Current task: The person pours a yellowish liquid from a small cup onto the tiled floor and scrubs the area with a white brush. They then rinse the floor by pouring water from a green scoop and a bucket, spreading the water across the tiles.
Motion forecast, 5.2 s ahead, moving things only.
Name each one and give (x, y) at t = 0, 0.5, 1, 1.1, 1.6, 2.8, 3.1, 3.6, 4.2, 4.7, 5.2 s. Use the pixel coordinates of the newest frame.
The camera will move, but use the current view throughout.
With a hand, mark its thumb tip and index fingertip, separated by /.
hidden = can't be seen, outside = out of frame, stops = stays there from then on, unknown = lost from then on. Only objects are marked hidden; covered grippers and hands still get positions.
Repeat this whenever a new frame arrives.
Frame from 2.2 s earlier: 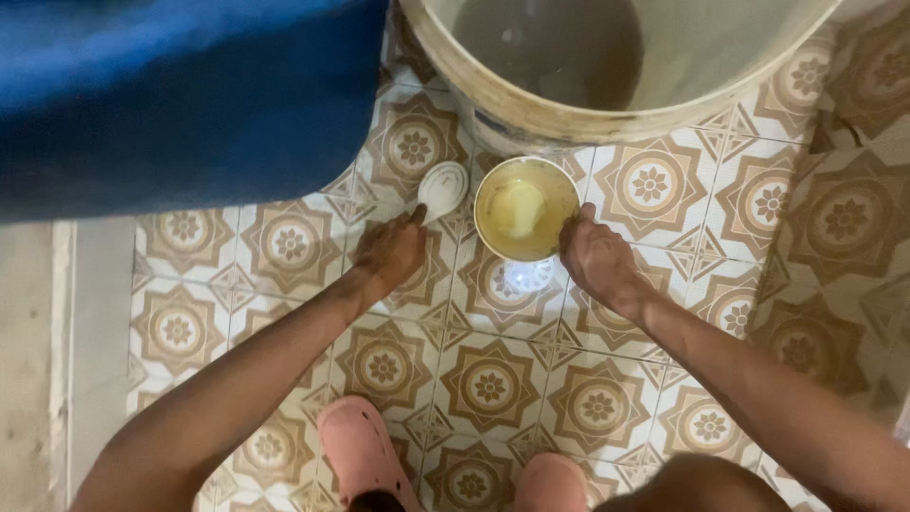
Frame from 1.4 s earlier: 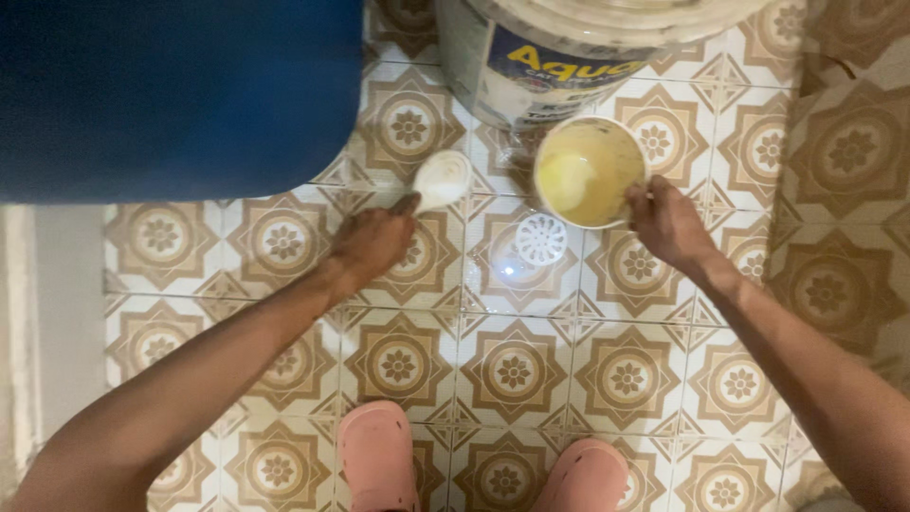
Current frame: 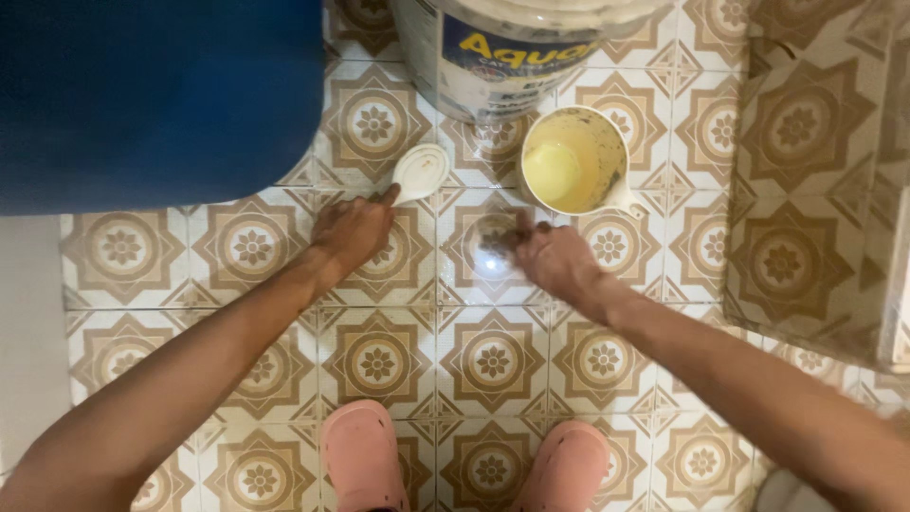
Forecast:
white scrub brush with blue handle: (400, 191) (401, 193) (403, 191) (403, 192) (406, 194) (453, 260) (478, 218) (487, 215) (522, 236) (496, 229) (415, 235)
cream plastic water dipper: (574, 161) (574, 161) (574, 161) (574, 161) (574, 161) (584, 168) (624, 147) (639, 150) (664, 167) (642, 180) (600, 164)
round metal drain cover: (508, 242) outside outside stops
left hand: (382, 214)/(395, 190) (387, 215)/(392, 187) (387, 212)/(394, 187) (388, 212)/(396, 187) (392, 215)/(398, 185) (435, 281)/(442, 259) (455, 232)/(473, 205) (464, 225)/(477, 203) (492, 246)/(505, 233) (472, 233)/(482, 225) (400, 249)/(410, 231)
right hand: (548, 237)/(526, 235) (886, 213)/(904, 201) (871, 208)/(885, 202) (864, 206)/(876, 199) (645, 196)/(659, 158) (587, 220)/(647, 165) (619, 202)/(686, 149) (630, 207)/(695, 163) (670, 215)/(664, 229) (667, 220)/(673, 231) (629, 217)/(638, 223)

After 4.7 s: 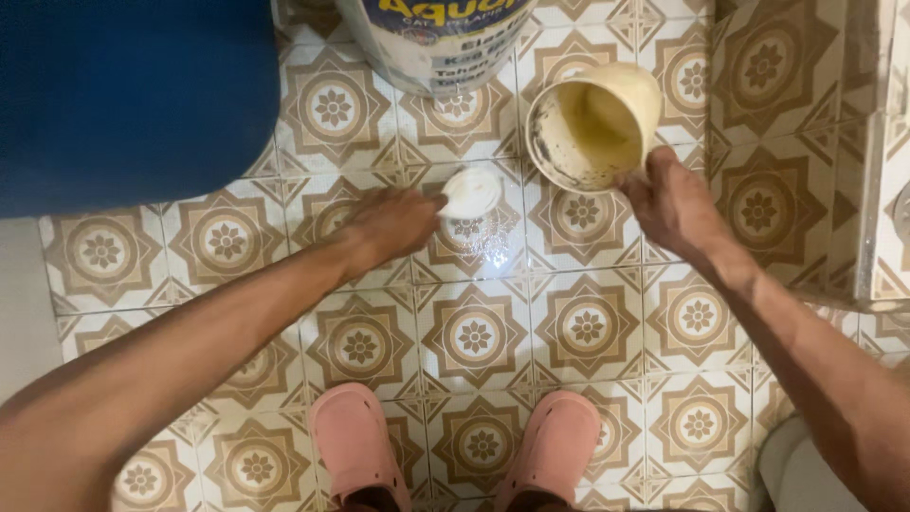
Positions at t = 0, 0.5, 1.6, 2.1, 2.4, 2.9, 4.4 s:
white scrub brush with blue handle: (445, 203) (364, 221) (360, 218) (423, 148) (460, 262) (424, 179) (424, 179)
cream plastic water dipper: (591, 129) (547, 120) (543, 121) (631, 106) (646, 116) (627, 125) (621, 117)
left hand: (428, 213)/(440, 204) (355, 238)/(368, 219) (362, 236)/(372, 209) (420, 175)/(425, 168) (443, 276)/(456, 252) (458, 144)/(454, 96) (432, 152)/(448, 134)
right hand: (623, 167)/(634, 179) (584, 171)/(596, 176) (577, 168)/(583, 185) (649, 163)/(644, 173) (656, 164)/(652, 171) (641, 170)/(635, 183) (633, 163)/(627, 183)

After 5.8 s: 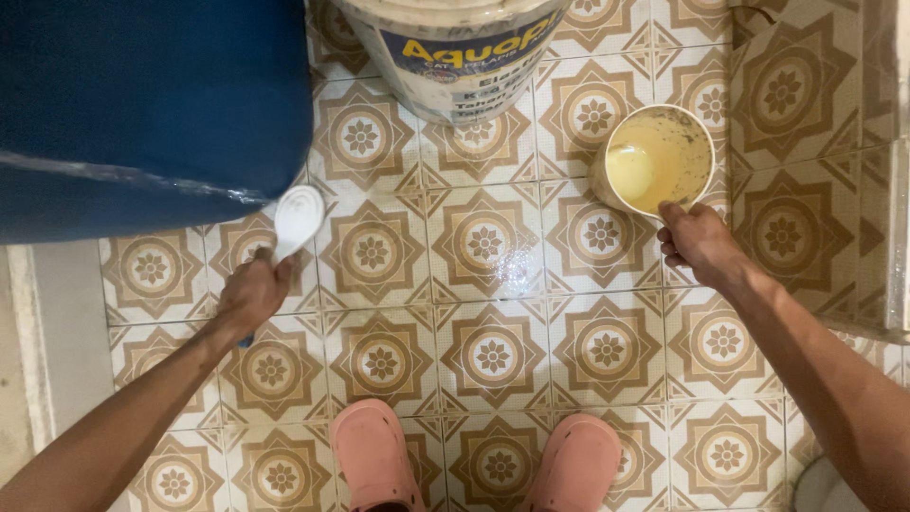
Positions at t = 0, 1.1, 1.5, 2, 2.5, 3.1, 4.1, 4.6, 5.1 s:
white scrub brush with blue handle: (283, 247) (383, 203) (379, 251) (323, 251) (334, 293) (352, 321) (449, 216) (474, 307) (502, 219)
cream plastic water dipper: (657, 161) (656, 167) (658, 178) (639, 183) (587, 197) (332, 198) (298, 216) stops
left hand: (291, 260)/(280, 261) (374, 227)/(364, 218) (366, 259)/(364, 252) (323, 260)/(323, 265) (336, 308)/(325, 309) (356, 340)/(342, 337) (436, 240)/(456, 207) (455, 331)/(474, 293) (496, 240)/(497, 206)
right hand: (665, 205)/(661, 227) (666, 211)/(665, 231) (669, 219)/(666, 243) (658, 220)/(655, 241) (623, 226)/(627, 238) (386, 203)/(404, 219) (635, 216)/(635, 229) (684, 238)/(673, 251) (626, 260)/(621, 259)

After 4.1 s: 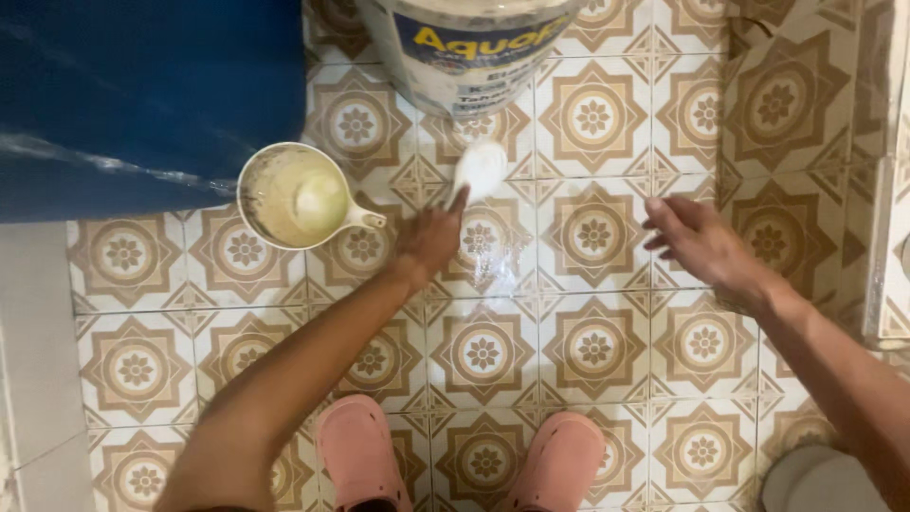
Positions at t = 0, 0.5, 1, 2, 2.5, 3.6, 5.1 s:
white scrub brush with blue handle: (462, 196) (480, 291) (509, 201) (561, 283) (602, 275) (532, 192) (624, 134)
left hand: (444, 221)/(464, 187) (461, 314)/(480, 276) (504, 222)/(505, 187) (581, 321)/(555, 274) (402, 296)/(404, 260) (364, 315)/(366, 296) (330, 277)/(330, 258)
right hand: (653, 201)/(647, 214) (700, 224)/(683, 236) (639, 245)/(630, 244) (567, 305)/(560, 298) (610, 295)/(600, 283) (554, 229)/(555, 207) (613, 151)/(629, 139)

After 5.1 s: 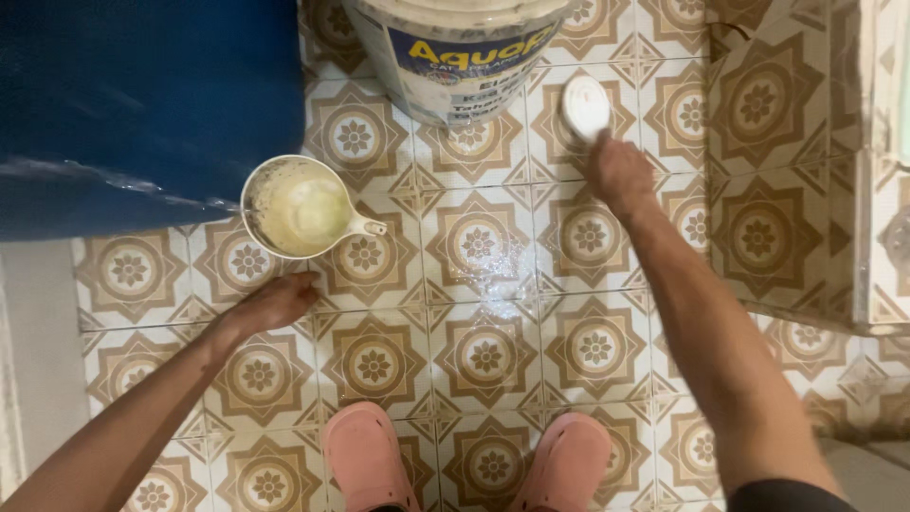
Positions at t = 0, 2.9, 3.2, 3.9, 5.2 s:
white scrub brush with blue handle: (599, 137) (681, 164) (637, 96) (630, 97) outside
left hand: (318, 293)/(317, 274) (398, 306)/(382, 315) (516, 106)/(505, 101) outside outside
right hand: (589, 153)/(604, 141) (681, 180)/(688, 201) (642, 94)/(632, 132) (628, 99)/(621, 121) (583, 13)/(590, 24)

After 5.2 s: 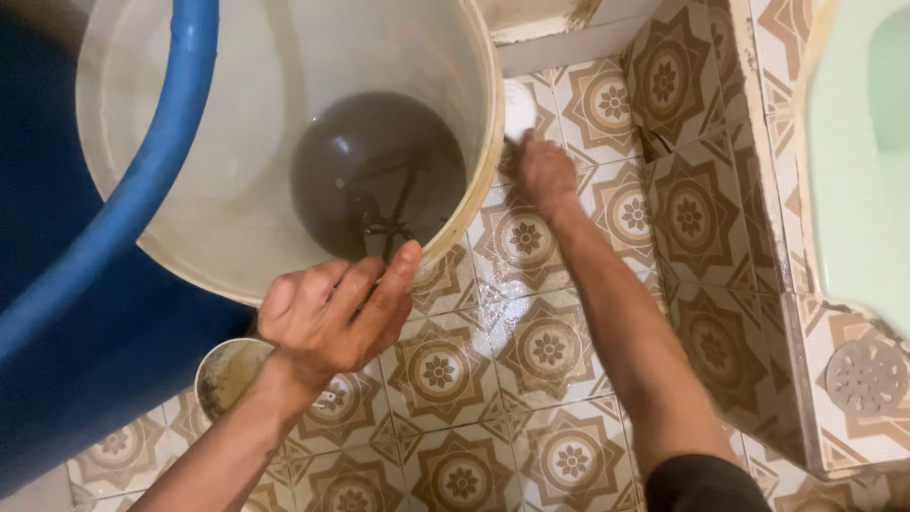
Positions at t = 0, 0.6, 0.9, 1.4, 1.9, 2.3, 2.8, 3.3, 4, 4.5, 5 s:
white scrub brush with blue handle: (522, 131) (557, 209) (568, 175) (588, 119) (554, 186) (526, 243) (512, 235) (594, 150) (606, 126) (616, 107) (656, 310)
left hand: (381, 269)/(409, 237) (388, 263)/(408, 234) (391, 272)/(411, 236) (387, 273)/(409, 233) (394, 267)/(413, 229) (384, 265)/(407, 227) (405, 254)/(430, 220) (402, 257)/(425, 227) (385, 268)/(408, 237) (389, 271)/(414, 237) (403, 261)/(427, 222)
right hand: (521, 149)/(533, 152) (535, 234)/(558, 232) (502, 143)/(514, 148) (577, 124)/(588, 124) (500, 142)/(497, 158) (527, 251)/(525, 226) (514, 257)/(518, 232) (591, 158)/(596, 160) (494, 165)/(502, 168) (613, 116)/(613, 124) (664, 319)/(656, 353)

